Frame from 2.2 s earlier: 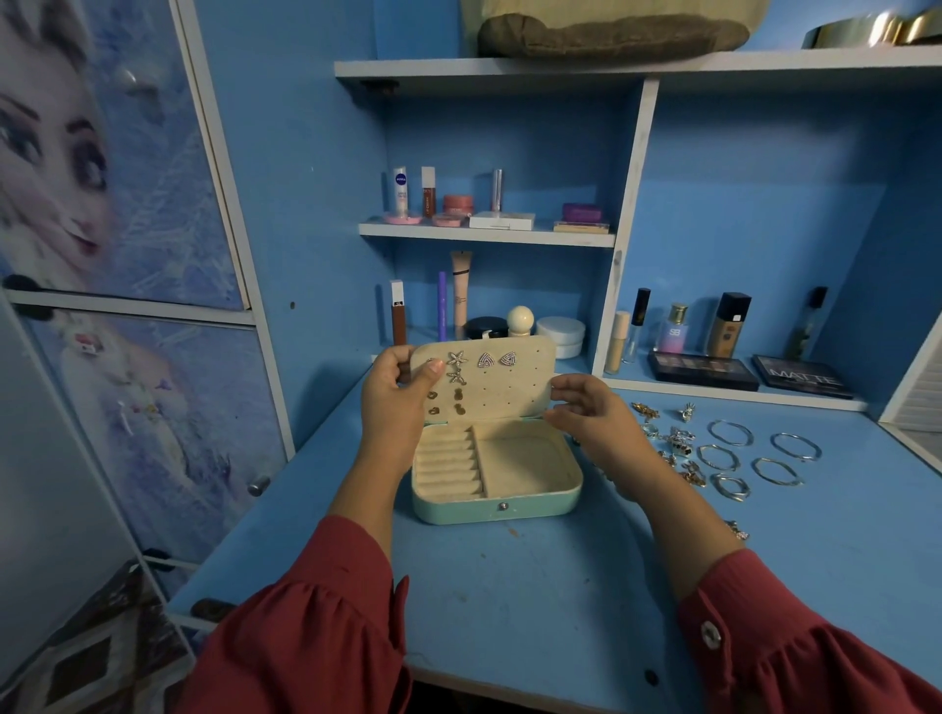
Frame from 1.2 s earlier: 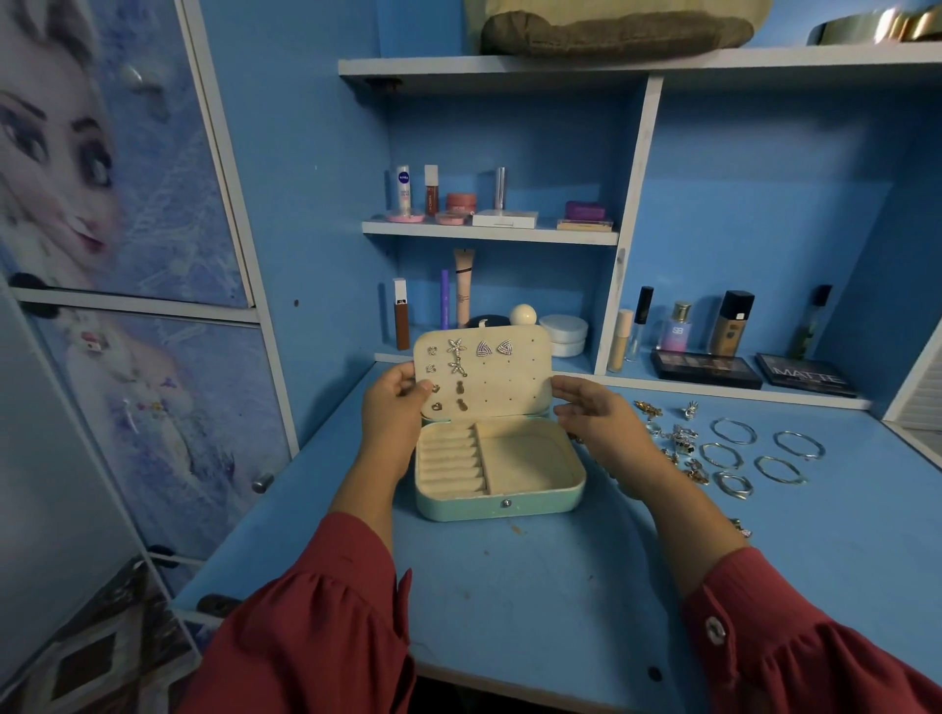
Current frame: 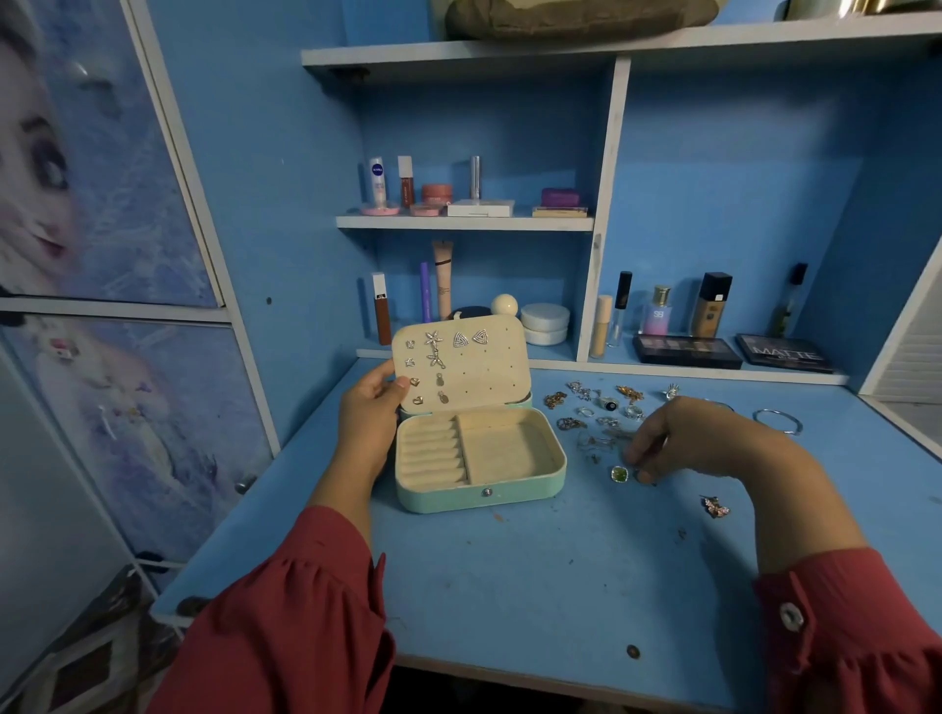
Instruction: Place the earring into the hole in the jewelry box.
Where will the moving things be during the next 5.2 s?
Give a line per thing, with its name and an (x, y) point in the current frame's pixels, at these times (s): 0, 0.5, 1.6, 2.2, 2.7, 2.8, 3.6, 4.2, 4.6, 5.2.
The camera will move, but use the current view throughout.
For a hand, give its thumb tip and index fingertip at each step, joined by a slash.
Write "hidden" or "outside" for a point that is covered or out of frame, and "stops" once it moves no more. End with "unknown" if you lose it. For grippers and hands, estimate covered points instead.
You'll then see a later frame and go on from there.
gold ornate earring: (645, 478) (643, 474) (533, 371) (522, 355) (518, 350) (519, 347) (521, 352) (533, 367) hidden hidden
left hand: (402, 381)/(408, 358) (402, 381)/(406, 357) (406, 378)/(409, 356) (405, 379)/(408, 356) (407, 378)/(411, 355) (407, 379)/(412, 356) (407, 383)/(412, 361) (398, 394)/(413, 378) (395, 409)/(421, 390) (394, 405)/(416, 379)
right hand: (639, 480)/(623, 464) (633, 468)/(633, 461) (539, 358)/(533, 365) (523, 345)/(523, 346) (520, 339)/(525, 341) (522, 336)/(534, 339) (527, 347)/(530, 340) (547, 354)/(541, 360) (548, 387)/(541, 382) (535, 413)/(543, 391)

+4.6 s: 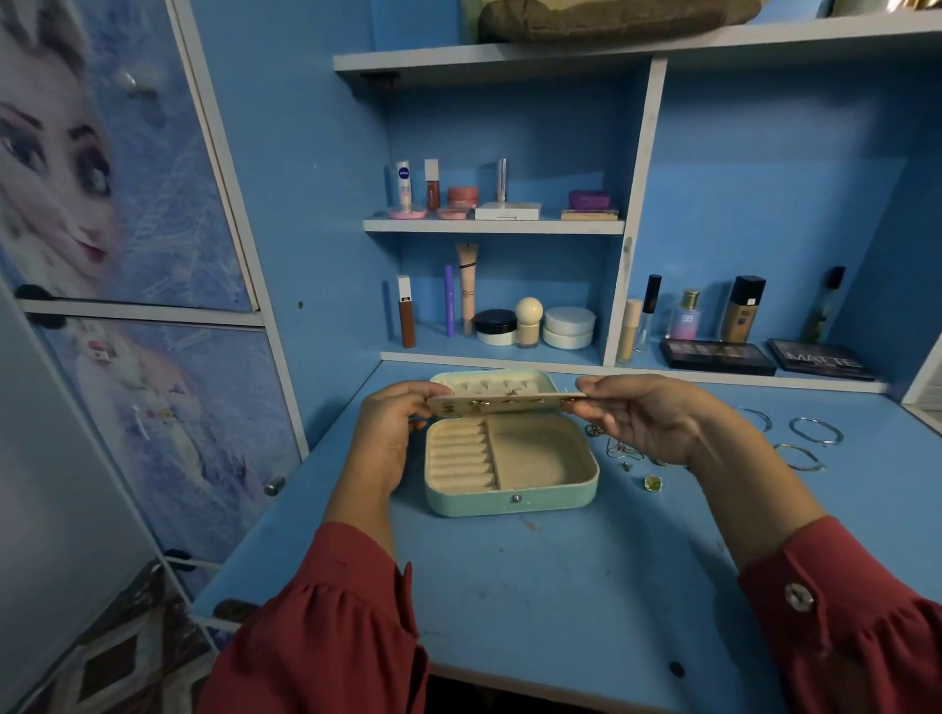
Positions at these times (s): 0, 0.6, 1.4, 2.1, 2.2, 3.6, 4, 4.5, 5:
mint green jewelry box: (508, 443) (501, 436) (488, 432) (486, 432) (485, 432) (493, 434) stops
left hand: (424, 414)/(451, 395) (423, 409)/(446, 384) (605, 458)/(601, 461) (602, 456)/(595, 446) (602, 446)/(594, 438) (554, 403)/(565, 399) (556, 407)/(569, 403) (556, 398)/(566, 390) (551, 391)/(559, 372)
right hand: (582, 393)/(574, 389) (567, 420)/(575, 398) stops

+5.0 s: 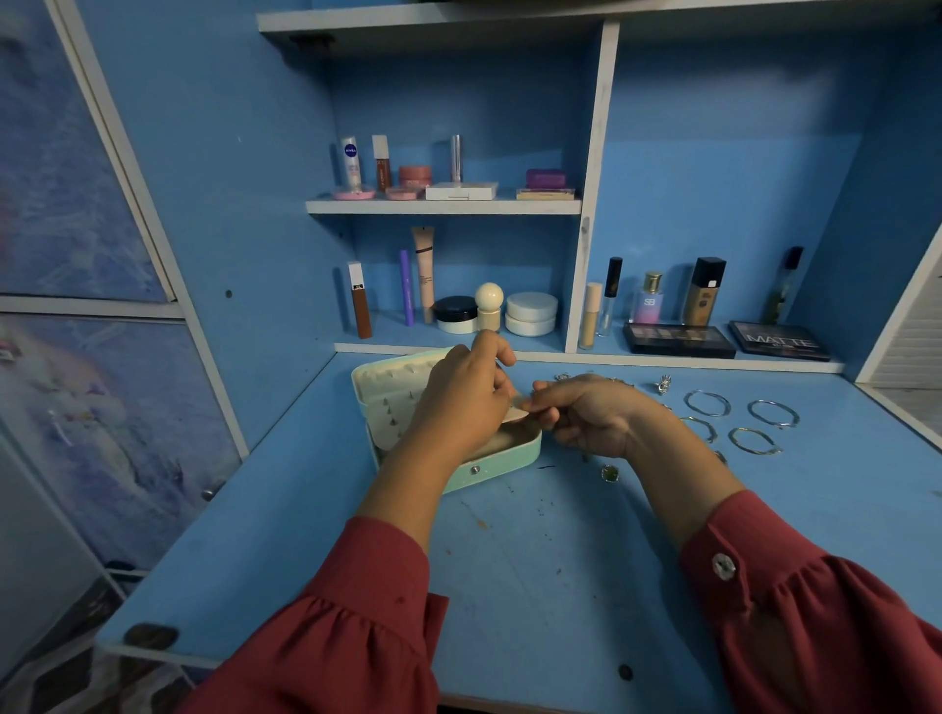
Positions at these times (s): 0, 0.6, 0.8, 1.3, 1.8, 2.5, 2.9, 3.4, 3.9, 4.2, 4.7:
gold ornate earring: hidden hidden hidden hidden hidden hidden (512, 357) (492, 327) stops
left hand: (504, 380)/(511, 360) (505, 379)/(512, 359) (505, 378)/(512, 357) (504, 385)/(517, 364) (505, 387)/(518, 371) (332, 376)/(346, 359) (376, 403)/(379, 382) (379, 379)/(381, 364) stops
right hand: (521, 412)/(533, 393) (523, 411)/(538, 392) (523, 411)/(538, 393) (521, 413)/(537, 388) (520, 415)/(535, 387) (525, 380)/(521, 380) (537, 359)/(520, 343) (585, 404)/(582, 403) (639, 447)/(640, 441) (627, 457)/(627, 451) (618, 450)/(617, 446)

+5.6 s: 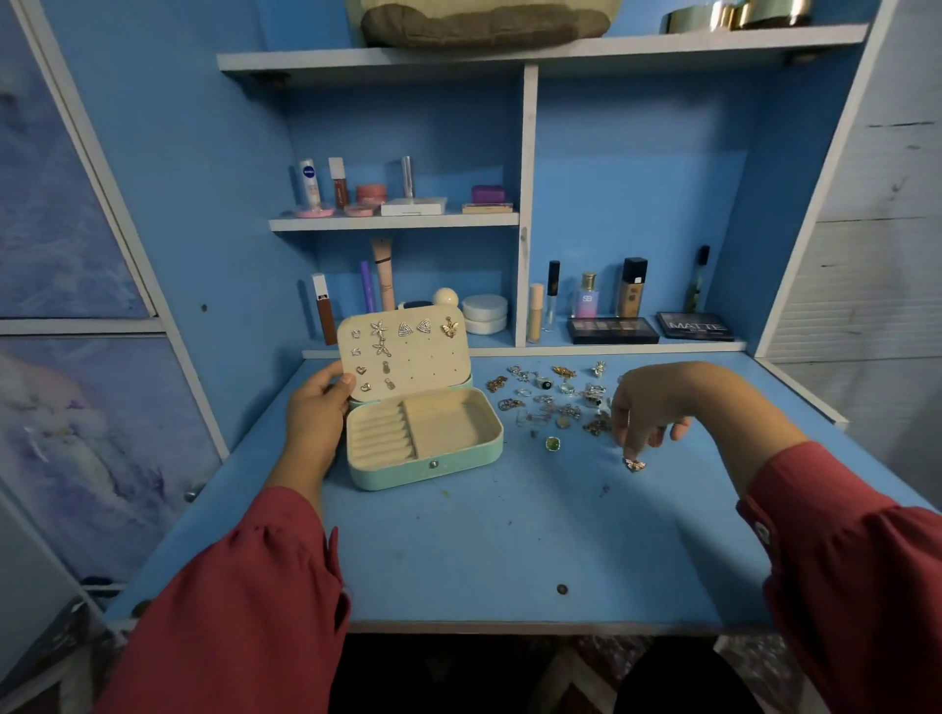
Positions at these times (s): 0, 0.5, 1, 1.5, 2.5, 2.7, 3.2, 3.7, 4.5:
gold ornate earring: (633, 465) (610, 463) hidden hidden hidden (494, 369) (477, 375) (457, 370) (457, 365)
right hand: (630, 456)/(626, 446) (611, 451)/(599, 449) (535, 391)/(534, 398) (511, 406)/(497, 407) (505, 372)/(503, 376) (498, 355)/(497, 364) (479, 364)/(477, 363) (458, 362)/(474, 348) (455, 353)/(479, 348)

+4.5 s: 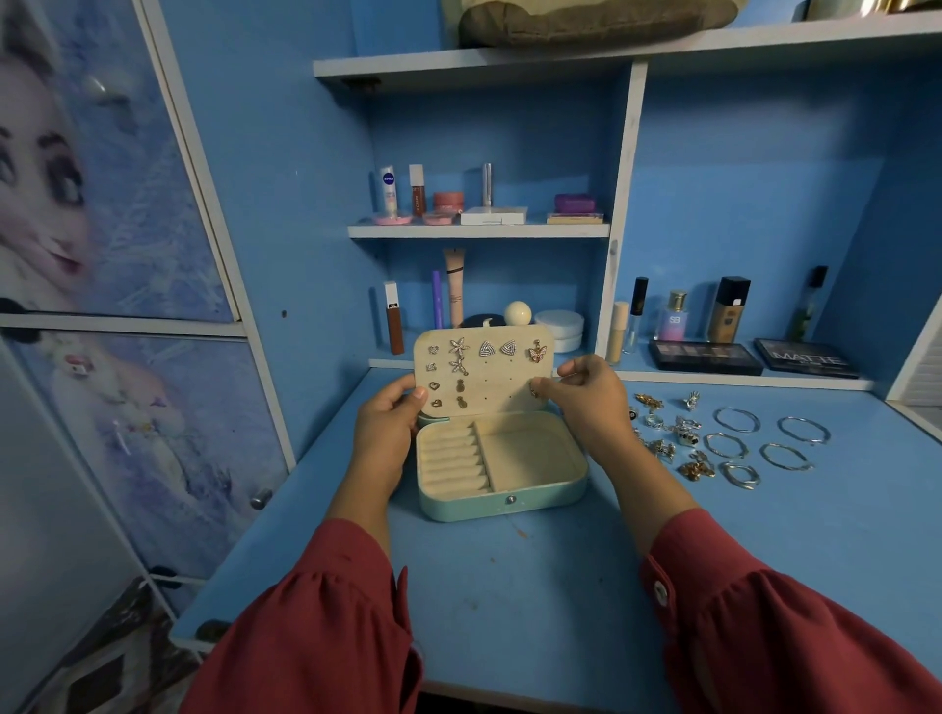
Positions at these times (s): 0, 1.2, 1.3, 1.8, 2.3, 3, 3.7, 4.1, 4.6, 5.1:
mint green jewelry box: (495, 431) (500, 441) (500, 443) (497, 444) (477, 438) stops
left hand: (419, 391)/(425, 374) (421, 405)/(433, 390) (422, 408)/(431, 397) (415, 396)/(432, 386) (609, 474)/(594, 487) (603, 482)/(611, 473) (609, 467)/(620, 454) (618, 465)/(622, 450) (609, 500)/(609, 486) (602, 444)/(603, 450)
right hand: (533, 375)/(559, 370) (562, 363)/(546, 380) (563, 375)/(549, 384) (553, 399)/(545, 402) (545, 399)/(538, 399) (543, 399)/(531, 402) (542, 401)/(530, 402) (543, 400)/(531, 401) (543, 400)/(533, 401) (546, 402)/(552, 394)

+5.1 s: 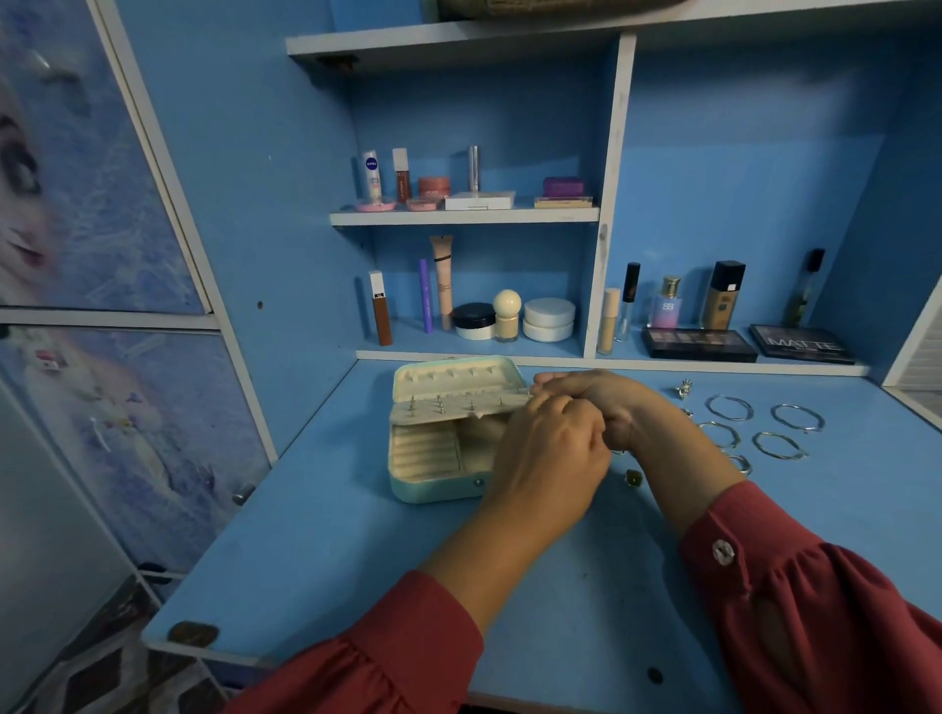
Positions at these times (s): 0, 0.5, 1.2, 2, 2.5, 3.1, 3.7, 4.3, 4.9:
mint green jewelry box: (459, 430) (478, 436) (478, 434) (478, 434) (478, 434) (479, 435) (478, 435) (476, 434) (470, 429)
left hand: (589, 435)/(590, 441) (512, 366)/(522, 368) (517, 377)/(521, 375) (507, 382)/(522, 384) (506, 382)/(506, 385) (515, 376)/(522, 383) (519, 373)/(522, 383) (504, 370)/(517, 373) (391, 414)/(402, 391)
right hand: (533, 393)/(540, 384) (533, 393)/(535, 382) (534, 393)/(534, 384) (535, 392)/(533, 384) (534, 393)/(534, 385) (534, 394)/(534, 384) (534, 393)/(534, 389) (534, 386)/(527, 384) (527, 374)/(519, 375)

